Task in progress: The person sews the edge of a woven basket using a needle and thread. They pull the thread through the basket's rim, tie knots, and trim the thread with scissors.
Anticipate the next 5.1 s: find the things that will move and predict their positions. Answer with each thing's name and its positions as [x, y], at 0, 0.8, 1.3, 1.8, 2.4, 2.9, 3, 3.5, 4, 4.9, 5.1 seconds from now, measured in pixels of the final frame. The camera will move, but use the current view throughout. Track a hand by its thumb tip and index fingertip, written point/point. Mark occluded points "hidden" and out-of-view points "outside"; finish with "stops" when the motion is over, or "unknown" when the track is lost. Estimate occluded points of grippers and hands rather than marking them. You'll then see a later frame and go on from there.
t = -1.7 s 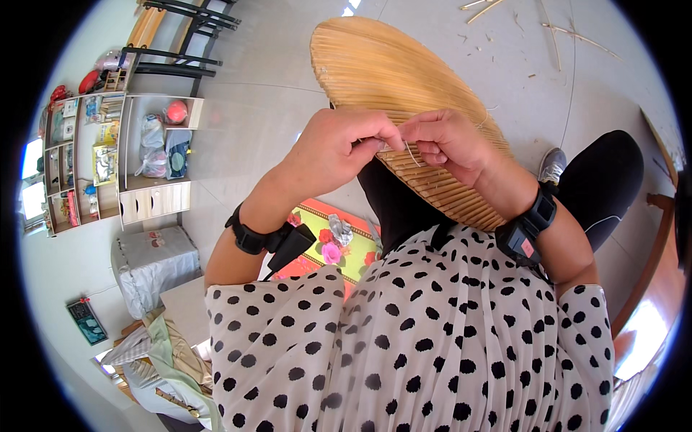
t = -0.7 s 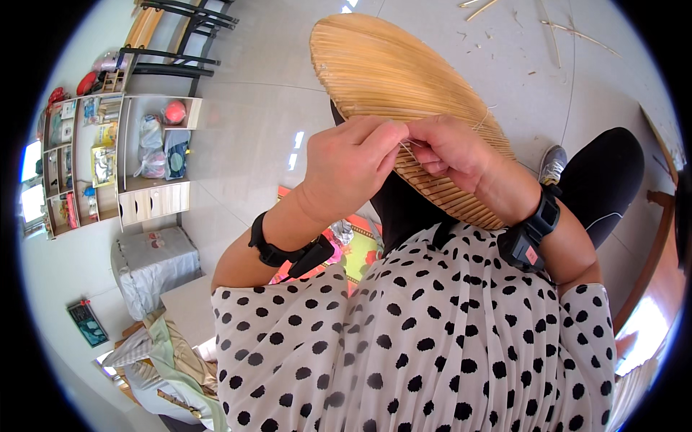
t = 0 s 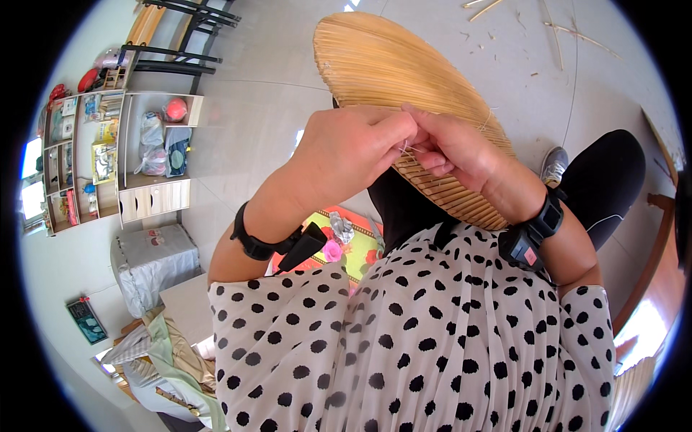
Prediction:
short white sewing thread: [407, 147] [390, 139] [381, 137] [378, 143] [387, 147] [389, 145] [389, 143] [401, 132] [407, 127] [411, 148] [412, 144]
metal sewing needle: hidden [388, 126] [353, 106] hidden hidden hidden hidden hidden hidden [397, 150] [403, 147]
left hand: [395, 143]/[397, 140] [359, 132]/[376, 115] [330, 131]/[340, 116] [320, 145]/[325, 139] [359, 155]/[369, 158] [360, 154]/[374, 153] [363, 150]/[379, 144] [387, 123]/[394, 109] [393, 126]/[390, 124] [383, 143]/[395, 144] [385, 142]/[397, 143]
right hand: [405, 107]/[403, 146] [412, 140]/[407, 152] [411, 148]/[410, 150] [419, 149]/[415, 150] [416, 145]/[411, 143] [417, 149]/[414, 148] [419, 151]/[416, 150] [421, 128]/[421, 126] [418, 125]/[414, 124] [405, 136]/[421, 139] [404, 132]/[417, 135]

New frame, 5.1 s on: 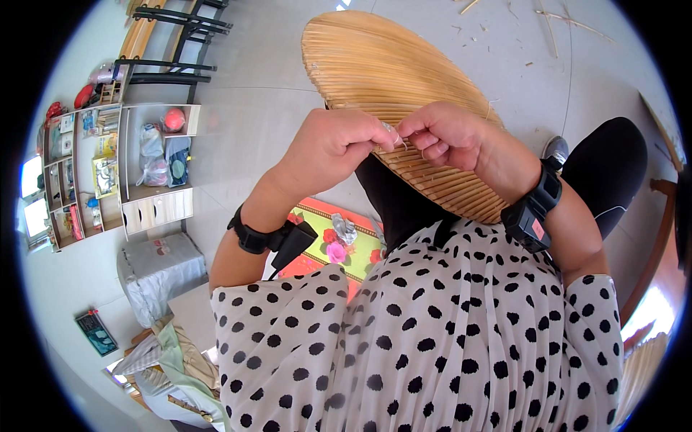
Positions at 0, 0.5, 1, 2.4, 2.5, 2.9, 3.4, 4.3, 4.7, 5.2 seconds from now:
short white sewing thread: [403, 143] [400, 142] [398, 151] [377, 133] [376, 133] [373, 135] [373, 139] [382, 134] [391, 130] [389, 134]
metal sewing needle: [394, 146] [407, 138] [400, 140] [370, 129] [367, 127] [368, 104] [364, 102] hidden hidden hidden
left hand: [376, 143]/[387, 142] [384, 144]/[383, 143] [381, 142]/[382, 138] [352, 127]/[349, 124] [348, 125]/[347, 121] [345, 107]/[346, 112] [341, 108]/[342, 114] [367, 117]/[366, 118] [375, 131]/[370, 129] [375, 132]/[373, 129]
right hand: [396, 131]/[409, 133] [395, 131]/[408, 135] [392, 132]/[405, 137] [393, 136]/[395, 147] [394, 139]/[397, 150] [395, 149]/[402, 159] [403, 145]/[406, 146] [398, 140]/[401, 138] [400, 129]/[404, 129] [398, 138]/[401, 135]

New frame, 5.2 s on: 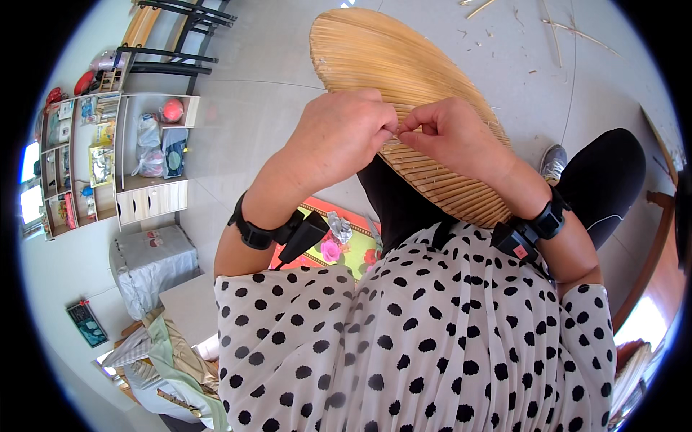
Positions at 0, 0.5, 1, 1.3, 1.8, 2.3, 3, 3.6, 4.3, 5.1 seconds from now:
short white sewing thread: [396, 134] [406, 145] [398, 142] [401, 142] [398, 133] [399, 138] [396, 134] [396, 132] [391, 136] [380, 130]
left hand: [381, 131]/[380, 128] [385, 146]/[390, 137] [396, 157]/[384, 135] [394, 153]/[388, 140] [384, 143]/[392, 142] [377, 135]/[389, 134] [370, 138]/[380, 131] [383, 135]/[378, 124] [376, 133]/[375, 131] [351, 89]/[352, 88]
right hand: [404, 138]/[406, 135] [401, 137]/[409, 146] [395, 134]/[414, 140] [395, 130]/[418, 136] [394, 130]/[418, 132] [395, 132]/[414, 135] [395, 127]/[414, 135] [393, 130]/[407, 137] [401, 135]/[403, 144] [395, 140]/[400, 144]

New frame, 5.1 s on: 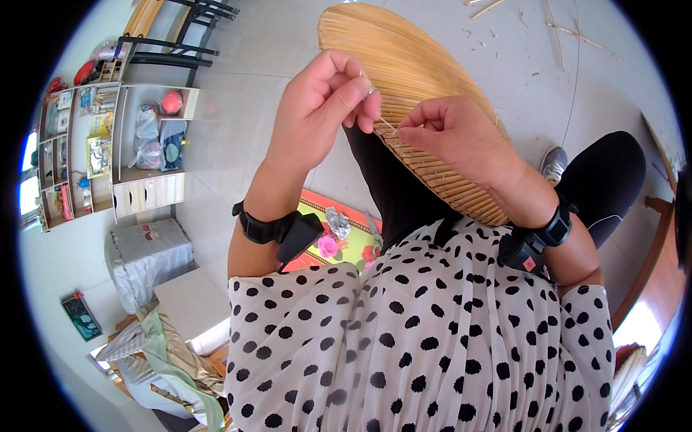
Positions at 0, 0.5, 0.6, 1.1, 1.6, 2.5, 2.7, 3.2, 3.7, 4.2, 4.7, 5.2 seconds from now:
round woven straw basket: [415, 103] [415, 103] [415, 103] [415, 103] [415, 103] [393, 117] [390, 111] [409, 102] [437, 102] stops
green-handled scissors: [374, 229] [374, 229] [374, 229] [374, 229] [374, 229] [395, 236] [393, 234] [336, 187] [355, 209] [311, 160] [333, 143] [358, 129]
short white sewing thread: [388, 124] [379, 125] [380, 127] [393, 137] [393, 139] [419, 125] [414, 130] [406, 119] [399, 116] [390, 118] [386, 113] [384, 113]
metal sewing needle: [364, 80] [339, 64] [336, 66] [339, 92] hidden hidden hidden hidden hidden hidden hidden hidden
left hand: [362, 81]/[363, 81] [341, 73]/[342, 75] [336, 76]/[336, 77] [338, 94]/[337, 93] [357, 144]/[360, 136] [398, 250]/[388, 253] [400, 251]/[394, 254] [353, 206]/[348, 197] [346, 263]/[353, 229] [250, 205]/[254, 171] [242, 180]/[259, 147] [252, 165]/[271, 131]
right hand: [402, 135]/[407, 140] [415, 147]/[419, 151] [417, 150]/[423, 153] [436, 152]/[434, 142] [400, 143]/[396, 128] [435, 114]/[434, 112] [431, 117]/[434, 114] [421, 116]/[425, 115] [414, 113]/[417, 117] [407, 108]/[413, 115] [399, 105]/[408, 108] [397, 107]/[405, 110]

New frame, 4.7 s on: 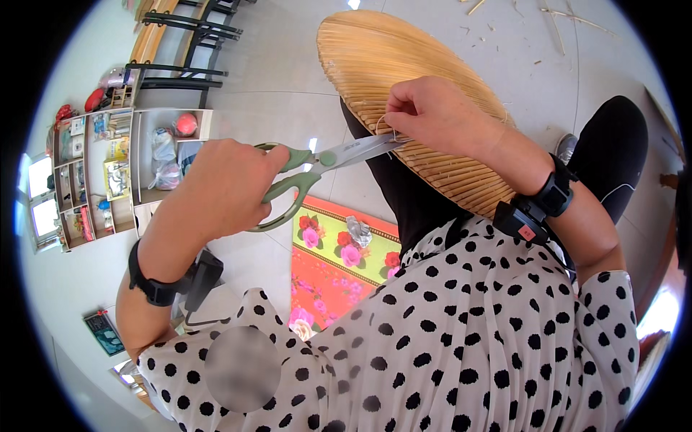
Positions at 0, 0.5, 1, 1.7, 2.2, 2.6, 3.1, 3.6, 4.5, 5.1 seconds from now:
round woven straw basket: [414, 111] [414, 111] [414, 111] [414, 111] [414, 111] [414, 111] [415, 113] [433, 107] [527, 57] [560, 38]
green-handled scissors: [323, 161] [337, 147] [334, 145] [276, 150] [385, 243] stops
left hand: [255, 199]/[267, 169] [263, 185]/[277, 153] [268, 172]/[279, 156] [282, 200]/[278, 168] [389, 262]/[378, 260] [383, 241]/[373, 233] [378, 162]/[388, 135] [351, 107]/[375, 86] [508, 65]/[503, 15] [567, 106]/[567, 69]
right hand: [391, 117]/[400, 118] [389, 118]/[397, 120] [389, 113]/[397, 117] [512, 59]/[511, 67] [660, 167]/[657, 187] [646, 201]/[648, 205] [652, 123]/[659, 107] [605, 146]/[606, 127] [583, 61]/[585, 62] [570, 24]/[588, 26]

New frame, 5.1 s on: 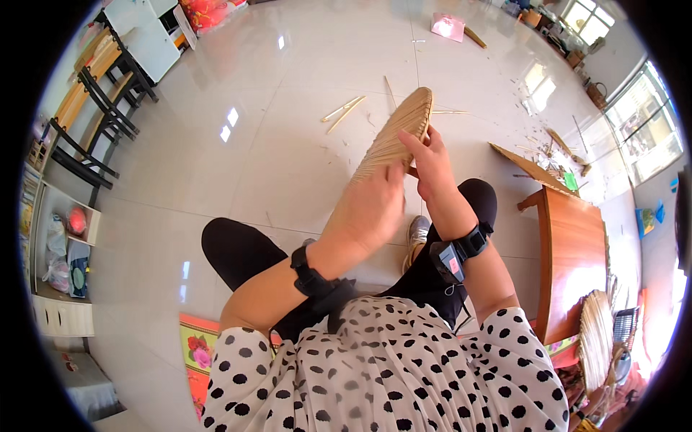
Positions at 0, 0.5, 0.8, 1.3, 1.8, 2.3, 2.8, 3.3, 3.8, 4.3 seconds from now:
round woven straw basket: [394, 146] [384, 177] [375, 179] [375, 180] [373, 180] [373, 179] [366, 180] [385, 195] stops
long white string: hidden hidden hidden hidden hidden [395, 155] [381, 172] [290, 199] [309, 194] [323, 187]
left hand: [401, 196]/[398, 168] [369, 159]/[365, 145] [374, 150]/[372, 141] [387, 151]/[382, 148] [384, 149]/[381, 147] [385, 168]/[385, 168] [366, 194]/[363, 192] [252, 215]/[252, 216] [286, 216]/[286, 164] [304, 200]/[310, 193]
right hand: [402, 132]/[422, 125] [408, 151]/[410, 135] [399, 160]/[401, 143] [403, 166]/[406, 148] [402, 167]/[405, 149] [401, 169]/[405, 150] [392, 178]/[390, 139] [405, 160]/[404, 165] [359, 201]/[347, 167] [348, 190]/[342, 186]

